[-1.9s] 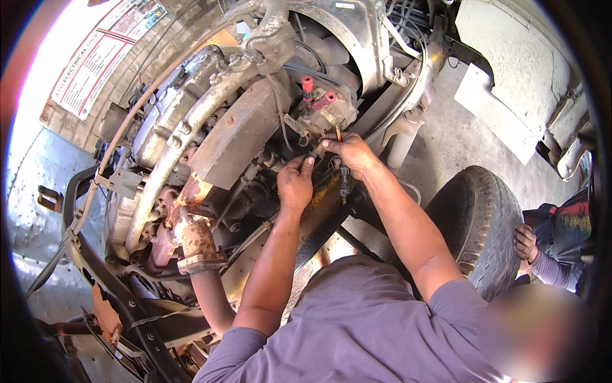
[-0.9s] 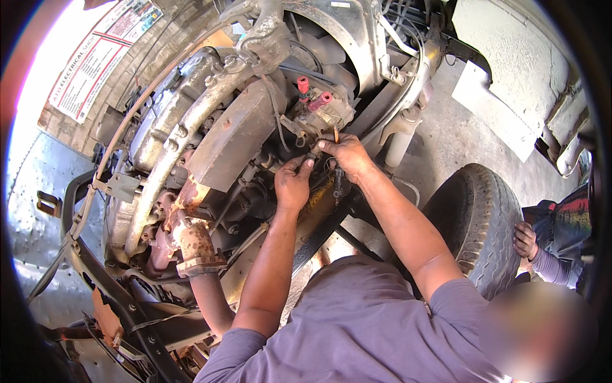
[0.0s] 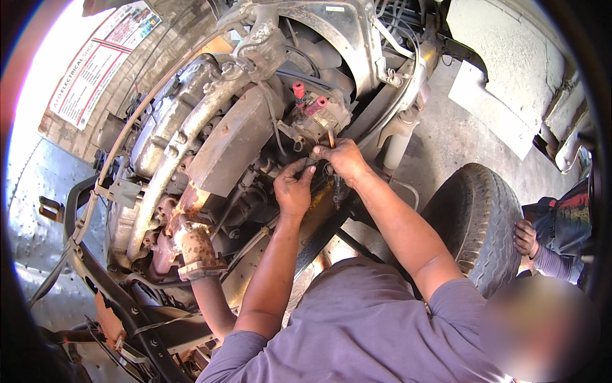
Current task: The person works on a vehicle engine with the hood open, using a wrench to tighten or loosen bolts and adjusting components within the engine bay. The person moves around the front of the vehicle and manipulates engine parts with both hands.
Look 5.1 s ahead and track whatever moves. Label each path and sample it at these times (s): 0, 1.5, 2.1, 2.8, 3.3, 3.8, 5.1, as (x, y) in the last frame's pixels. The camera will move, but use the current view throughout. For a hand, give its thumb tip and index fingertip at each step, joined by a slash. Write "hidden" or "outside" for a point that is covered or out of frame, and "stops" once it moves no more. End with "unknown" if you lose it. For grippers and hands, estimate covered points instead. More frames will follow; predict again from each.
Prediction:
black test light with bulb and wire: (338, 186) (382, 205) (376, 215) (384, 222) (389, 233) (347, 192) (346, 180)
small wiring connector: (312, 159) (293, 187) hidden hidden (297, 185) (306, 184) (316, 166)
left hand: (312, 168)/(305, 161) (299, 186)/(290, 173) (323, 174)/(308, 155) (306, 166)/(305, 160) (303, 184)/(295, 172) (311, 182)/(305, 170) (317, 169)/(309, 150)
right hand: (314, 148)/(318, 154) (359, 163)/(359, 160) (348, 184)/(347, 179) (358, 195)/(358, 193) (361, 203)/(357, 197) (329, 191)/(326, 178) (327, 161)/(326, 163)

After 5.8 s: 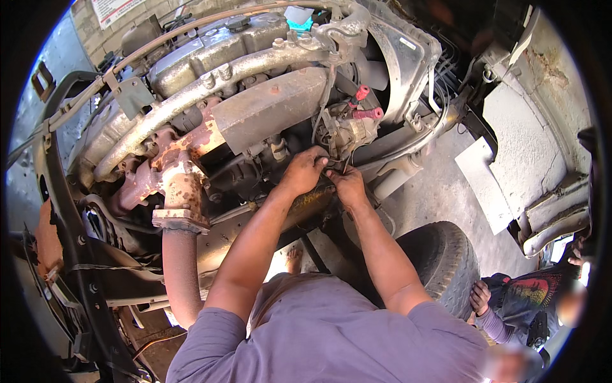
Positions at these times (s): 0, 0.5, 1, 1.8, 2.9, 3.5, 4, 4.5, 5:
black test light with bulb and wire: (342, 187) (344, 187) (347, 189) (344, 187) (349, 193) (353, 222) (331, 219) stops
left hand: (326, 160)/(323, 155) (324, 161)/(322, 154) (327, 158)/(323, 153) (329, 160)/(325, 156) (325, 160)/(320, 155) (306, 188)/(304, 187) (307, 213)/(306, 211) (307, 213)/(305, 212) (307, 197)/(305, 193)
right hand: (328, 170)/(326, 165) (331, 167)/(331, 162) (333, 172)/(334, 167) (331, 169)/(331, 163) (338, 177)/(340, 170) (344, 206)/(348, 201) (328, 182)/(325, 177) (328, 175)/(325, 172) (322, 177)/(322, 169)

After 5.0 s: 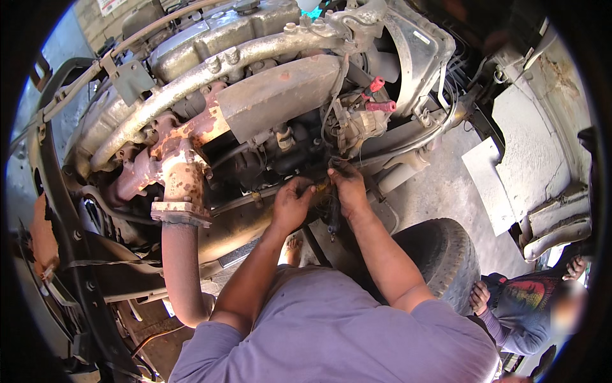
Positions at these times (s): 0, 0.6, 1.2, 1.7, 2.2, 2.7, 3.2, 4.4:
black test light with bulb and wire: (335, 210) (340, 208) (346, 191) stops
left hand: (313, 189)/(310, 185) (332, 161)/(333, 153) (335, 154)/(333, 152) (329, 165)/(329, 155) (330, 154)/(326, 149) (334, 165)/(332, 154) (326, 157)/(319, 153) (332, 168)/(334, 160)
right hand: (329, 169)/(329, 160) (332, 171)/(330, 163) (334, 174)/(335, 168) (337, 164)/(336, 163) (341, 161)/(337, 162) (338, 162)/(335, 161) (344, 160)/(343, 163) (339, 164)/(337, 167)

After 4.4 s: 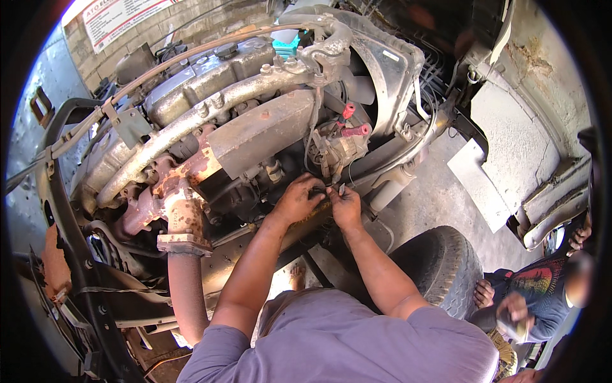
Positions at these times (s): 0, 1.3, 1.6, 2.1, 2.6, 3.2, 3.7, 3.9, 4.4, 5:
black test light with bulb and wire: (339, 213) (336, 236) (329, 225) (333, 226) (333, 226) (343, 238) (336, 238) (339, 235) (328, 230) (325, 229)
left hand: (320, 194)/(321, 186) (320, 190)/(319, 183) (323, 186)/(324, 179) (322, 186)/(321, 174) (321, 184)/(319, 176) (295, 186)/(294, 181) (317, 186)/(316, 178) (317, 179)/(313, 173) (317, 183)/(315, 179) (319, 184)/(317, 178)
right hand: (327, 189)/(325, 192) (330, 212)/(325, 210) (326, 204)/(323, 206) (328, 194)/(328, 192) (325, 191)/(327, 192) (332, 198)/(332, 202) (328, 197)/(322, 207) (330, 193)/(325, 202) (325, 190)/(318, 195) (324, 188)/(317, 191)

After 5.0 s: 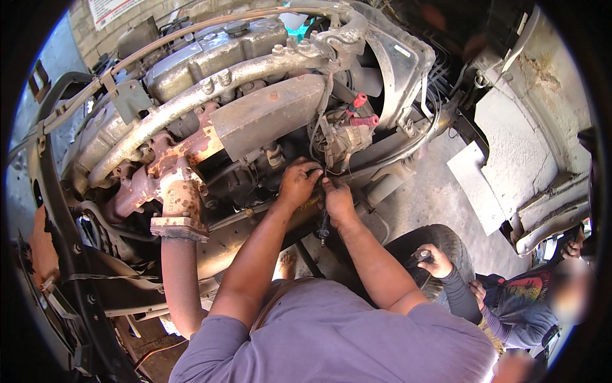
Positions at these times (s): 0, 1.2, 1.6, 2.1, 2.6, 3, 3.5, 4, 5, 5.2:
black test light with bulb and wire: (324, 218) (339, 217) (329, 219) (327, 216) (329, 217) (330, 218) (328, 223) stops
left hand: (320, 172)/(318, 166) (319, 173)/(321, 168) (320, 173)/(321, 169) (320, 173)/(320, 168) (320, 173)/(320, 168) (320, 173)/(319, 166) (316, 174)/(308, 165) (317, 175)/(312, 168) (301, 218)/(300, 214) (303, 219)/(301, 215)

